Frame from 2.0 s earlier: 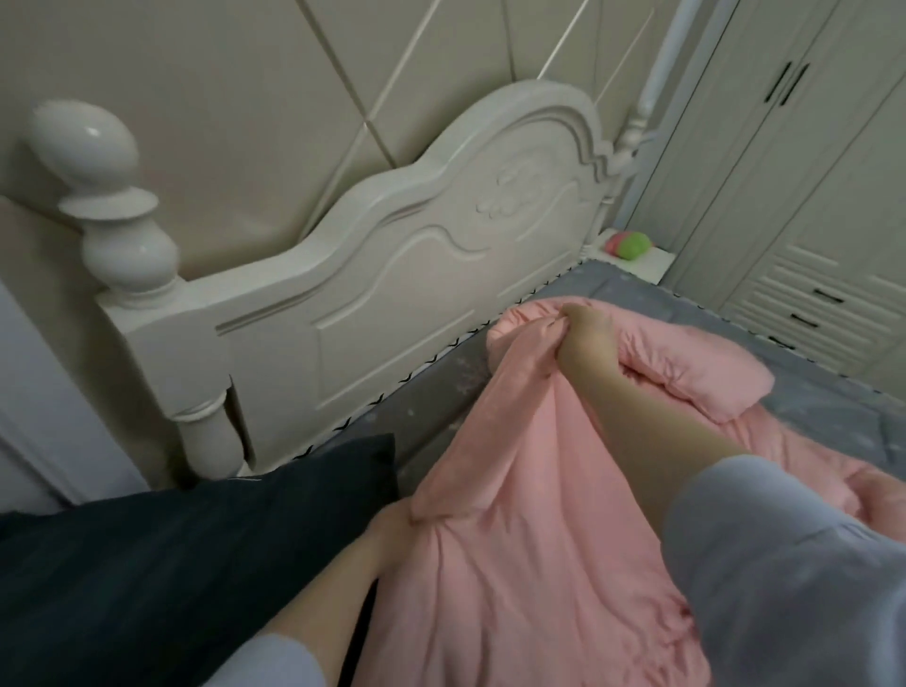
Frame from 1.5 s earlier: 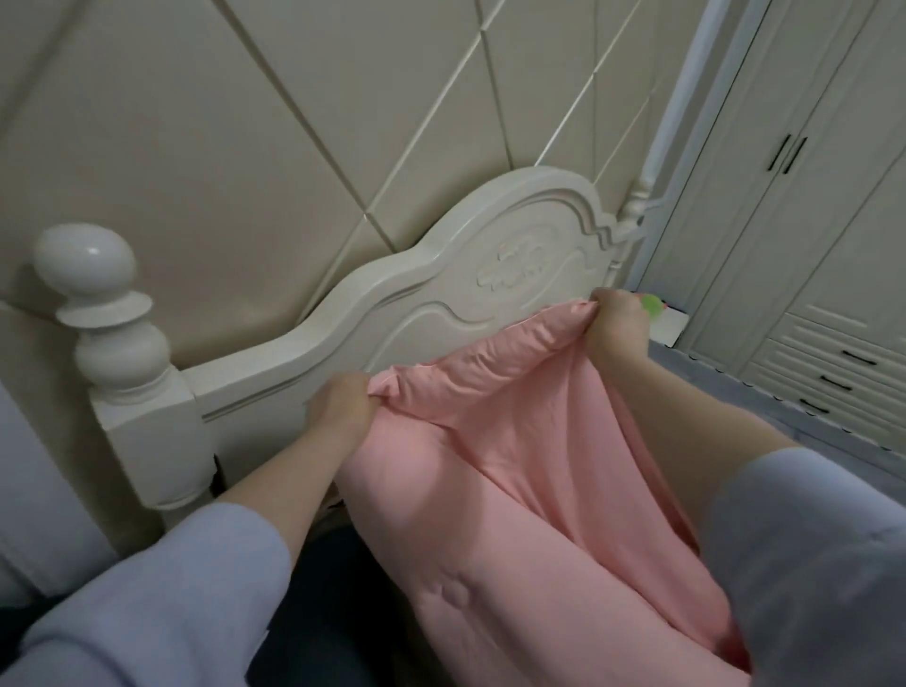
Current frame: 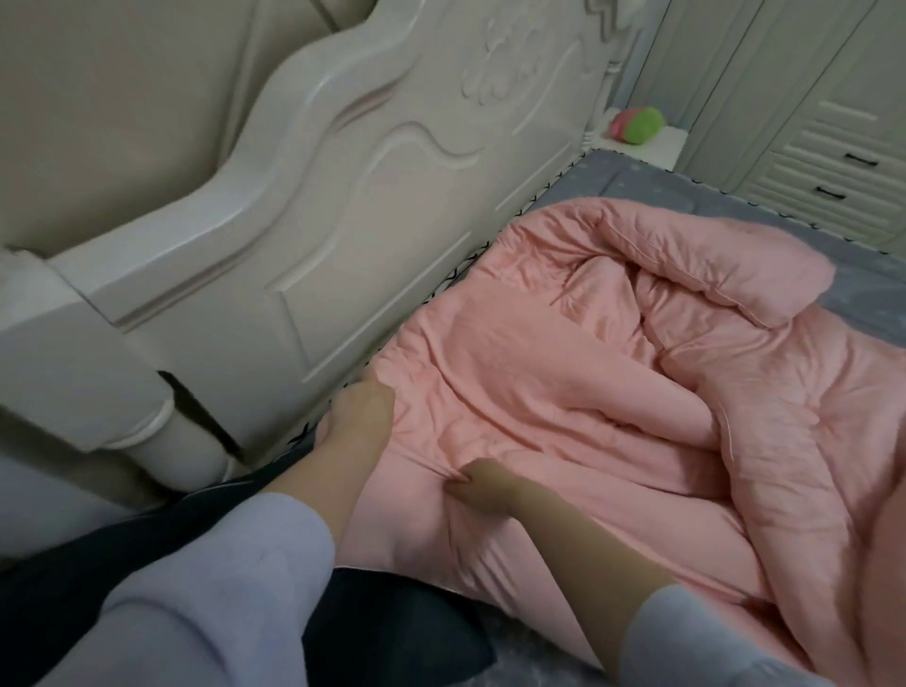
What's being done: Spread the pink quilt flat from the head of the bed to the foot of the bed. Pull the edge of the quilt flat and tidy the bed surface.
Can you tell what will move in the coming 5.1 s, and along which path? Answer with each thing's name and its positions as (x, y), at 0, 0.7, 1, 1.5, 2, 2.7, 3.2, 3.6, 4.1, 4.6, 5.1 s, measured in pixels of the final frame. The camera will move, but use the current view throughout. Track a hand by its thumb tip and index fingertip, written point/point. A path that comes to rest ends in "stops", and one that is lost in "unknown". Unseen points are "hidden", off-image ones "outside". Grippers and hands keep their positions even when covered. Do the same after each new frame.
pink quilt: (665, 411) (610, 439) (661, 461) (661, 461) (661, 461) (692, 483) (829, 415) outside (816, 476) (816, 476) (849, 498)
left hand: (369, 396)/(376, 389) (255, 413)/(279, 401) (325, 455)/(333, 439) (551, 518)/(530, 528) outside outside outside outside outside outside outside
right hand: (445, 481)/(462, 490) (323, 501)/(316, 535) (370, 515)/(395, 487) (654, 600)/(682, 563) outside outside outside outside outside outside outside

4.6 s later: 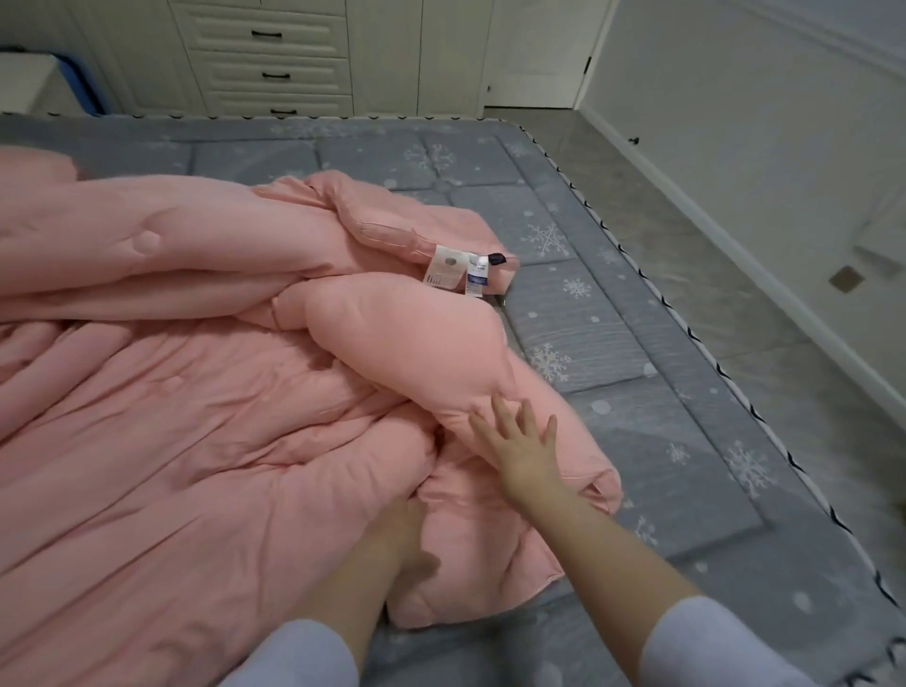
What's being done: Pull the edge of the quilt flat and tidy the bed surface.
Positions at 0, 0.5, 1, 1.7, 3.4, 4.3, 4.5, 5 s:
pink quilt: (255, 382) (213, 384) (154, 435) (272, 499) (583, 553) (290, 544) stops
left hand: (437, 562)/(421, 498) (521, 575)/(464, 515) (662, 682)/(596, 681) outside outside outside outside (867, 319)/(832, 318)
right hand: (506, 448)/(471, 406) (562, 512)/(521, 489) outside/(620, 603) outside outside outside outside (844, 269)/(813, 275)

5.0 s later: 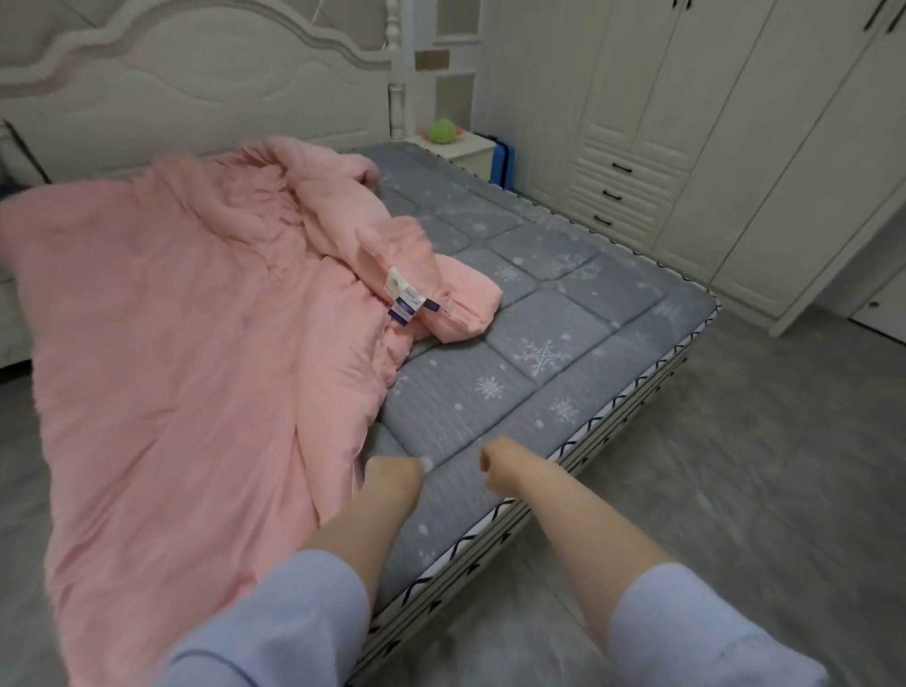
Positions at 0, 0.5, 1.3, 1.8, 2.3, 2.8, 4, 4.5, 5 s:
pink quilt: (226, 340) (226, 340) (226, 340) (276, 333) (298, 301) (398, 306) (522, 285) (498, 307) (538, 284)
left hand: (403, 481)/(411, 467) (418, 357)/(423, 356) (427, 333)/(421, 327) (414, 341)/(395, 339) (454, 339)/(445, 332) (562, 307)/(556, 311) (629, 360)/(596, 352) (595, 379)/(585, 382) (635, 371)/(620, 375)
right hand: (495, 473)/(489, 464) (484, 354)/(477, 353) (466, 327)/(455, 316) (450, 348)/(435, 329) (483, 317)/(481, 318) (590, 277)/(581, 269) (632, 327)/(620, 328) (612, 337)/(604, 342) (665, 310)/(654, 312)

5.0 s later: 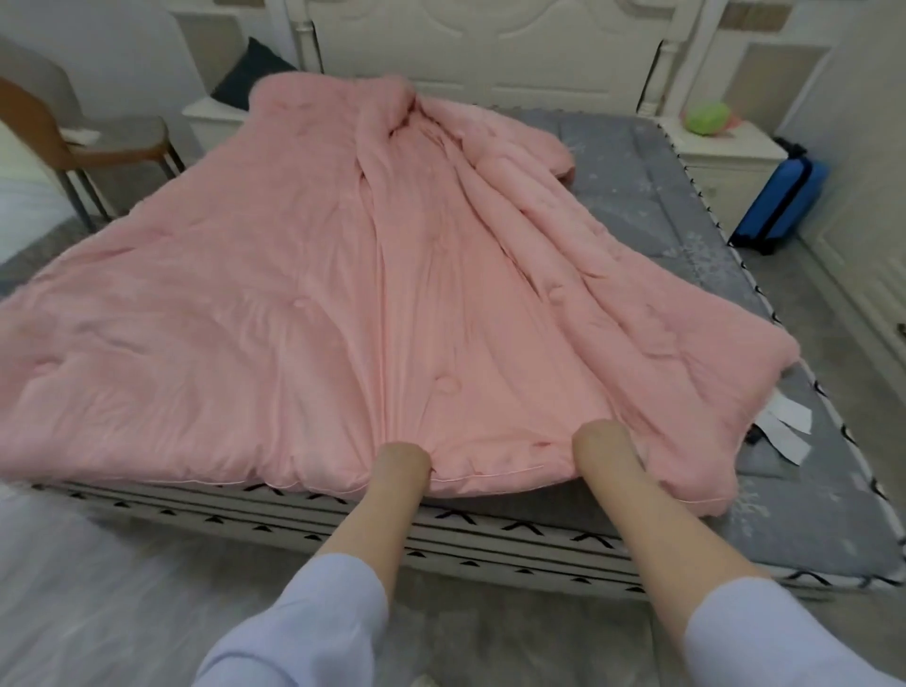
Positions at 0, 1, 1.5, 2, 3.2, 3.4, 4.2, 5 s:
pink quilt: (389, 276) (401, 316) (401, 316) (401, 316) (401, 316) (587, 288) (708, 240) outside
left hand: (411, 474)/(409, 467) (555, 394)/(566, 393) (855, 401)/(847, 396) (899, 349)/(889, 355) (750, 320)/(693, 327) (737, 343)/(691, 336) (890, 382)/(858, 391) outside
right hand: (582, 447)/(584, 442) (700, 420)/(684, 411) outside outside (719, 272)/(709, 283) (698, 288)/(689, 300) (843, 326)/(817, 333) outside

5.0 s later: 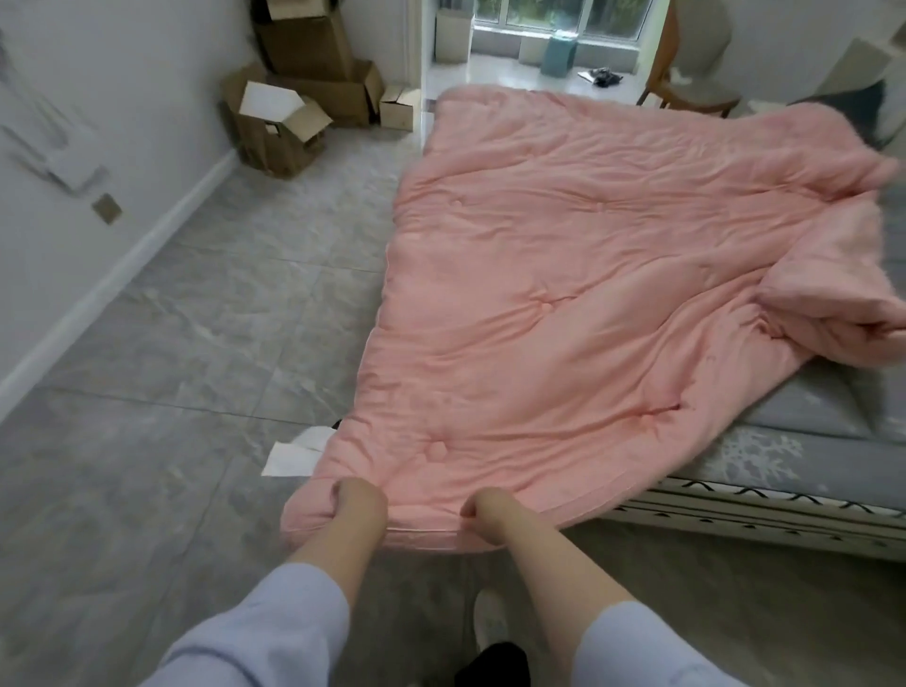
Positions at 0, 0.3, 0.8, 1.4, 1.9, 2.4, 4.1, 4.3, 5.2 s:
pink quilt: (595, 276) (593, 255) (593, 255) (593, 255) (656, 230) (647, 236) hidden outside (570, 289)
left hand: (374, 509)/(369, 496) (468, 480)/(458, 470) (717, 456)/(709, 448) (892, 387)/(885, 378) (867, 314)/(851, 301) outside/(883, 300) unknown
right hand: (466, 522)/(472, 515) (536, 494)/(534, 481) (787, 501)/(775, 496) outside outside outside unknown

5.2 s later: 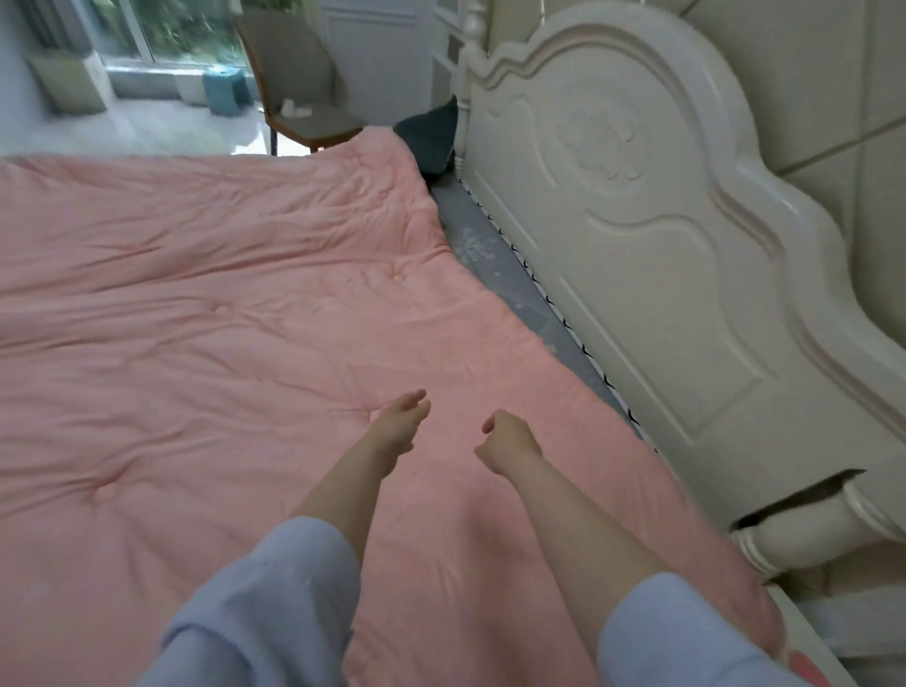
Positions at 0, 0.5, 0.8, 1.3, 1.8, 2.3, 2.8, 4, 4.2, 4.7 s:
pink quilt: (269, 375) (269, 375) (269, 375) (269, 375) (434, 298) (507, 313) (477, 321) (406, 500) (386, 498) (208, 541)
left hand: (428, 400)/(425, 390) (459, 323)/(452, 320) (513, 317)/(495, 308) (546, 341)/(512, 330) (527, 340)/(511, 342) (616, 328)/(604, 326) (593, 360)/(575, 355) (468, 664)/(462, 677) (480, 682)/(480, 670) (411, 648)/(410, 614)
right hand: (485, 446)/(486, 429) (516, 377)/(516, 364) (549, 366)/(546, 353) (545, 392)/(568, 359) (562, 377)/(552, 368) (654, 385)/(645, 376) (630, 406)/(630, 387) (555, 656)/(551, 650) outside/(568, 677) (493, 641)/(477, 601)

